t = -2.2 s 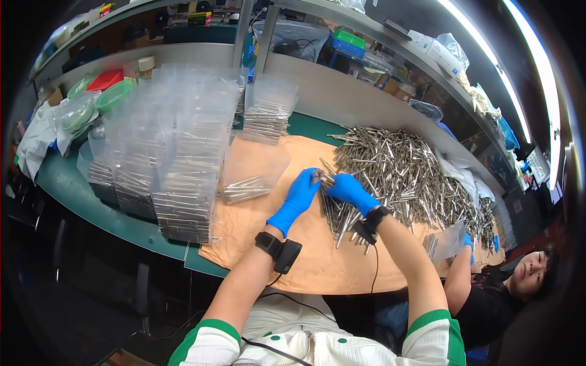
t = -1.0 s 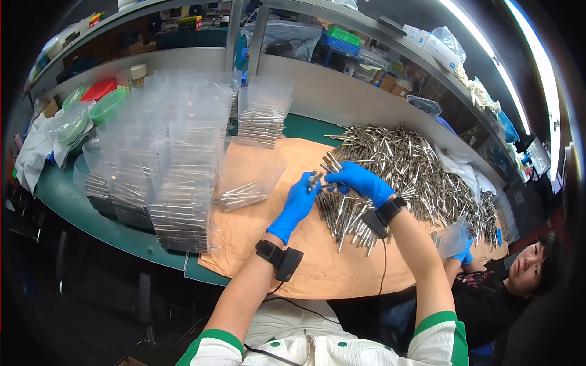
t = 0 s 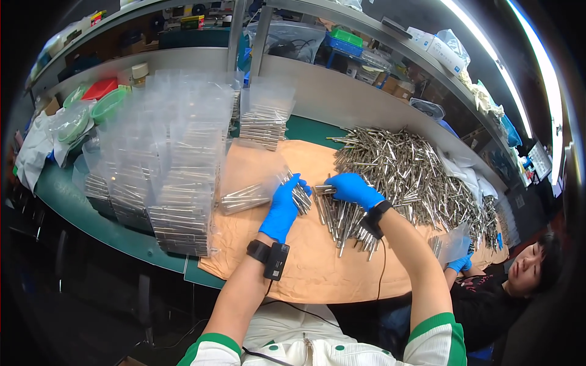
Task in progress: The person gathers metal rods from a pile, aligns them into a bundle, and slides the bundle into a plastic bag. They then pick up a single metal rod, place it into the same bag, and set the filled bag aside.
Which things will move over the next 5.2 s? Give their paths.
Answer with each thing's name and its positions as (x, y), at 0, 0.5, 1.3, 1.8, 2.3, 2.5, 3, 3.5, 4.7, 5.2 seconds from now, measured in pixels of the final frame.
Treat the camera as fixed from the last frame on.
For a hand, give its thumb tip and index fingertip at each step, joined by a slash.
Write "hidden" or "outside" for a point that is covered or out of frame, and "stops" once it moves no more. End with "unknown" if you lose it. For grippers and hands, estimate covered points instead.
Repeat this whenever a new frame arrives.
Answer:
left hand: (295, 175)/(298, 174) (297, 173)/(296, 174) (297, 204)/(295, 190) (297, 211)/(301, 199) (300, 208)/(301, 192) (307, 210)/(308, 193) (300, 204)/(301, 193) (300, 204)/(299, 188) (293, 198)/(294, 183) (296, 198)/(294, 186)
right hand: (333, 193)/(329, 187) (324, 183)/(317, 189) (299, 197)/(300, 183) (304, 203)/(299, 189) (302, 208)/(302, 181) (306, 212)/(305, 183) (305, 201)/(301, 186) stops

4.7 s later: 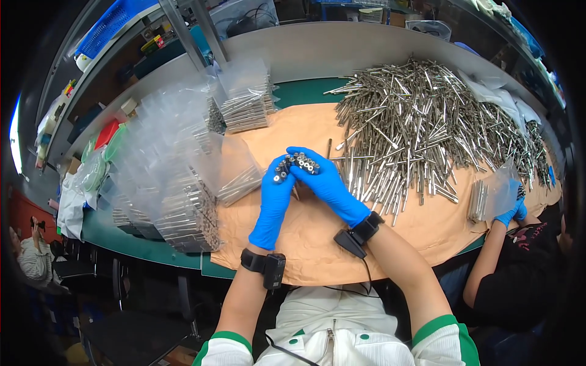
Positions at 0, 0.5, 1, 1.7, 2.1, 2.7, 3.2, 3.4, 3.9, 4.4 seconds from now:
left hand: (292, 170)/(289, 154) (293, 170)/(288, 158) (295, 174)/(293, 161) (296, 172)/(293, 160) (296, 175)/(298, 165) (301, 180)/(303, 168) (293, 175)/(297, 168) (293, 178)/(295, 174) (298, 181)/(298, 180) (301, 183)/(301, 170)
right hand: (294, 168)/(291, 150) (293, 170)/(290, 153) (295, 172)/(289, 154) (296, 169)/(289, 153) (298, 172)/(290, 155) (298, 171)/(292, 154) (298, 172)/(291, 156) (298, 174)/(291, 158) (296, 179)/(288, 163) (295, 181)/(287, 159)

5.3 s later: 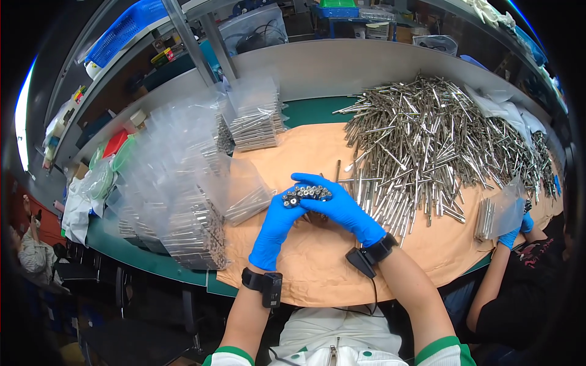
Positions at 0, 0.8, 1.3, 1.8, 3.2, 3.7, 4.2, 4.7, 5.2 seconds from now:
bundle of metal rods: (307, 195) (307, 196) (307, 196) (306, 202) (300, 201) (305, 194) (315, 205) (319, 215) (317, 217)
left hand: (309, 202)/(310, 190) (307, 204)/(309, 194) (308, 203)/(310, 193) (305, 206)/(306, 195) (302, 208)/(306, 199) (303, 205)/(306, 196) (318, 205)/(319, 192) (317, 203)/(324, 195) (316, 202)/(329, 202)
right hand: (304, 200)/(297, 179) (304, 201)/(297, 180) (305, 201)/(297, 181) (303, 209)/(295, 189) (298, 206)/(295, 187) (302, 200)/(296, 183) (305, 192)/(303, 178) (307, 191)/(307, 183) (309, 189)/(317, 167)

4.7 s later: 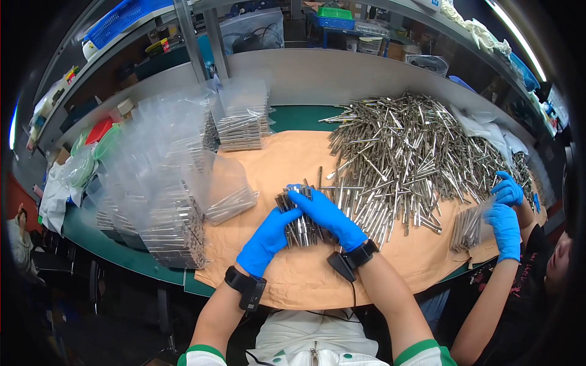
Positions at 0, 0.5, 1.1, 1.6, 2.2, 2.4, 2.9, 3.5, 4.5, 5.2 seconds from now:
bundle of metal rods: (300, 220) (298, 222) (288, 212) (294, 219) (300, 239) (303, 237) (302, 232) (294, 237) (296, 227) (304, 193)
left hand: (299, 208)/(306, 201) (299, 206)/(311, 207) (289, 199)/(300, 198) (285, 203)/(301, 195) (305, 221)/(314, 203) (304, 220)/(316, 207) (290, 197)/(314, 197) (281, 191)/(305, 204) (288, 192)/(305, 201) (312, 214)/(297, 171)
right hand: (290, 195)/(289, 187) (292, 193)/(301, 172) (304, 198)/(297, 170) (305, 240)/(273, 225) (306, 237)/(285, 238) (302, 237)/(287, 239) (300, 237)/(292, 237) (296, 232)/(286, 224) (299, 225)/(290, 210) (287, 208)/(288, 196)

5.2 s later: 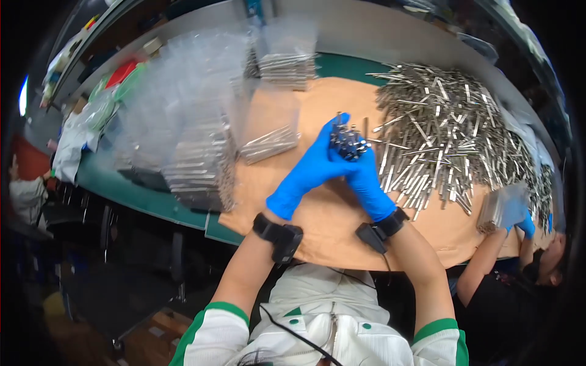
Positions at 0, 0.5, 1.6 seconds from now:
bundle of metal rods: (347, 142) (338, 146) (329, 155)
left hand: (355, 164)/(342, 118) (358, 167)/(335, 119) (352, 164)/(344, 132)
right hand: (327, 155)/(329, 143) (326, 162)/(328, 143) (319, 171)/(321, 142)

